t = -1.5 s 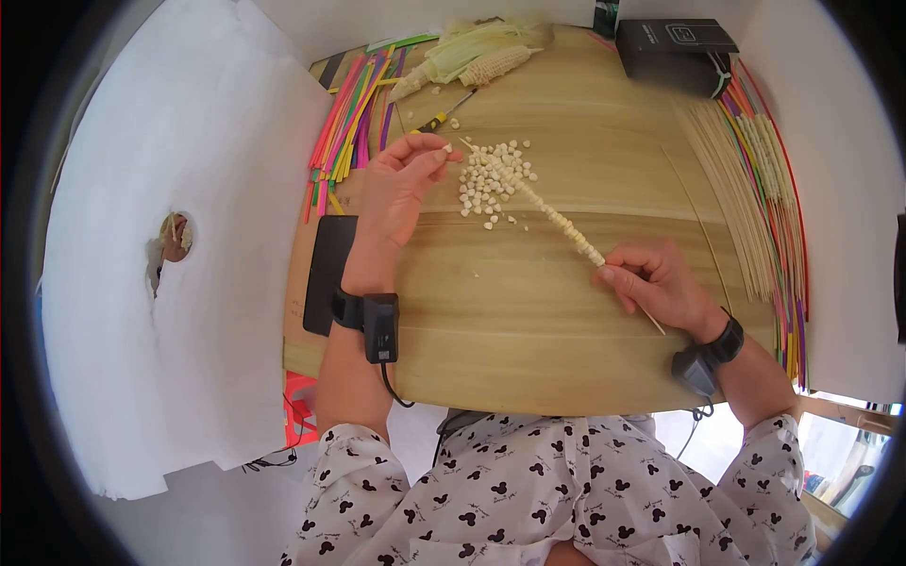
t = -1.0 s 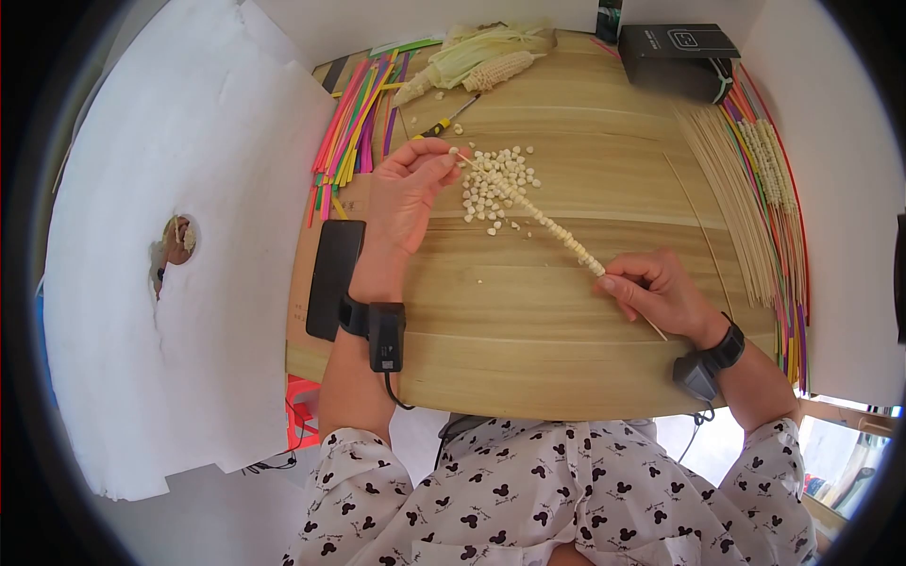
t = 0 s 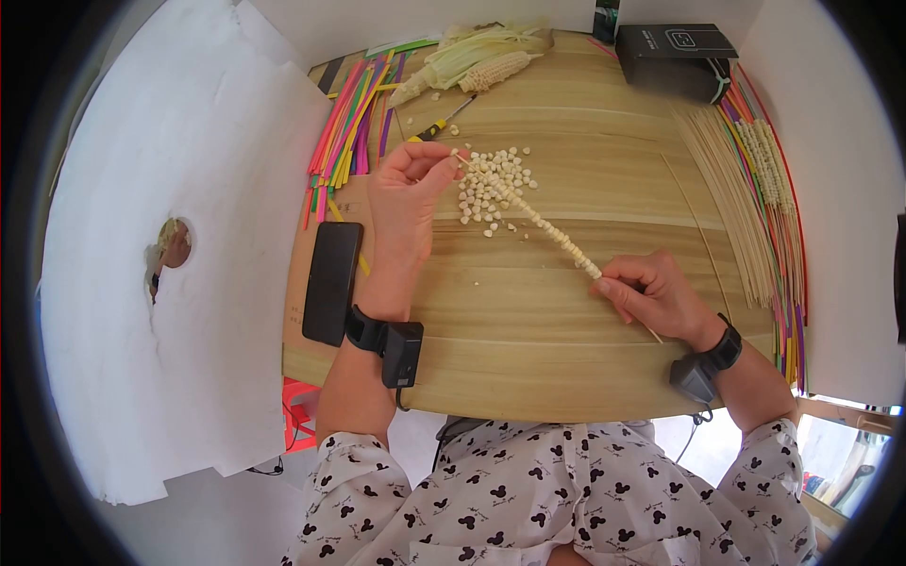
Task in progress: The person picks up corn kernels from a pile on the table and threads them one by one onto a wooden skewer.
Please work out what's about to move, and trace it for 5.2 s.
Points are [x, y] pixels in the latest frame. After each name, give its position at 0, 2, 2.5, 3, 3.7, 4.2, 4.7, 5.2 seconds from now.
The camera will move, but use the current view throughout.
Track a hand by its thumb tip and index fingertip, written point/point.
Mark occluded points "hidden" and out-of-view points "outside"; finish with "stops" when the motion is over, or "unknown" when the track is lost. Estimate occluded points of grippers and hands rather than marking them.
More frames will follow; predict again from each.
wooden skewer with threaded corn kernels: [562, 239] [562, 239] [562, 240] [564, 242] [564, 241] [569, 239] [572, 235] [581, 231]
pale corn kernel: [454, 151] [458, 151] [458, 151] [461, 154] [471, 157] [498, 168] hidden hidden
left hand: [452, 158]/[447, 149] [457, 162]/[450, 147] [456, 164]/[450, 155] [458, 166]/[454, 155] [466, 169]/[463, 153] [490, 182]/[491, 166] [473, 171]/[474, 156] [471, 190]/[469, 186]

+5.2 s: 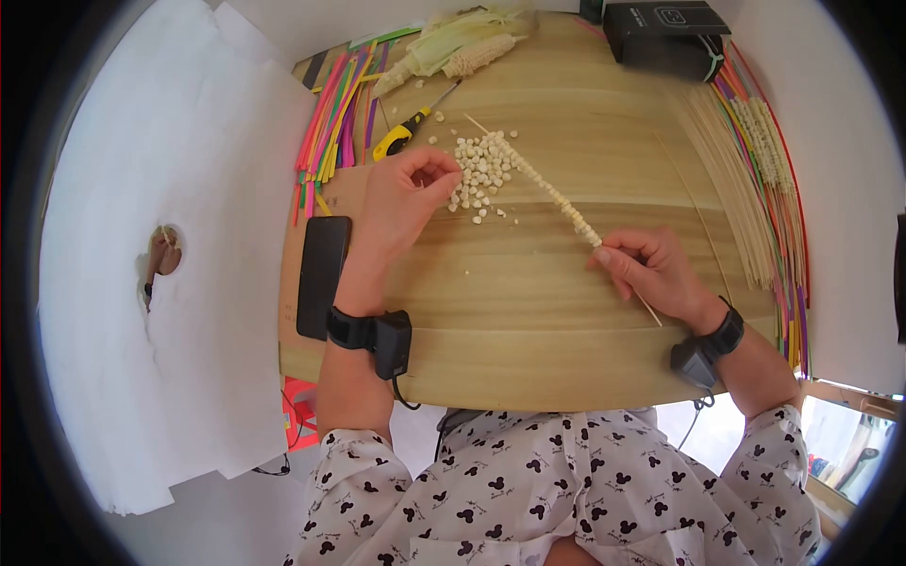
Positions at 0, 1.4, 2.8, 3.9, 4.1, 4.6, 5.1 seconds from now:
left hand: [458, 177]/[455, 173] [488, 202]/[480, 194] [431, 132]/[438, 125] [435, 130]/[443, 124] [437, 131]/[445, 125] [435, 134]/[447, 129] [438, 141]/[447, 131]

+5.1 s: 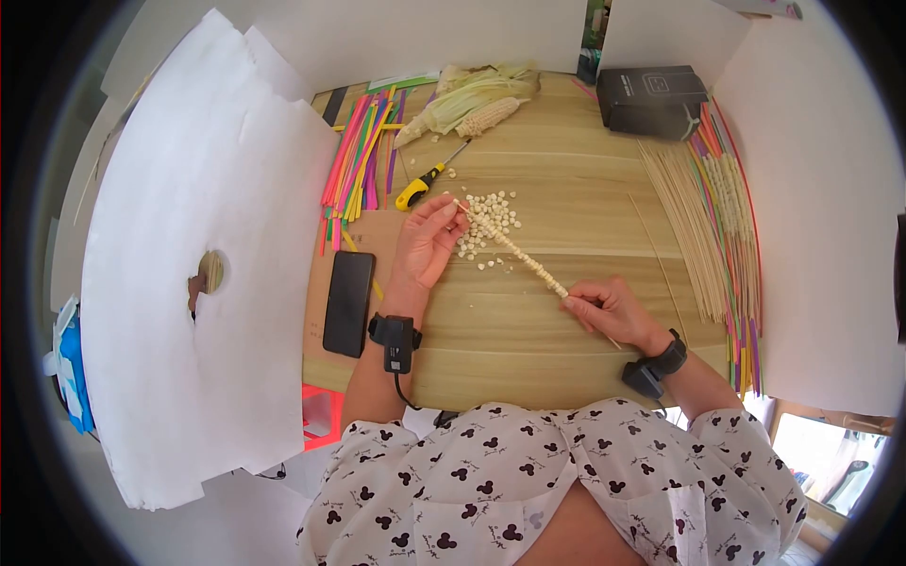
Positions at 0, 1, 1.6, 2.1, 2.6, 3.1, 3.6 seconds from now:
wooden skewer with threaded corn kernels: [538, 269] [537, 273] [537, 271] [537, 272] [554, 259] stops
pale corn kernel: [454, 200] [449, 210] [466, 217] [472, 221] hidden hidden hidden
left hand: [446, 208]/[452, 197] [439, 209]/[445, 207] [458, 219]/[461, 213] [464, 223]/[468, 216] [443, 225]/[441, 221] [457, 265]/[454, 257] [460, 246]/[454, 239]

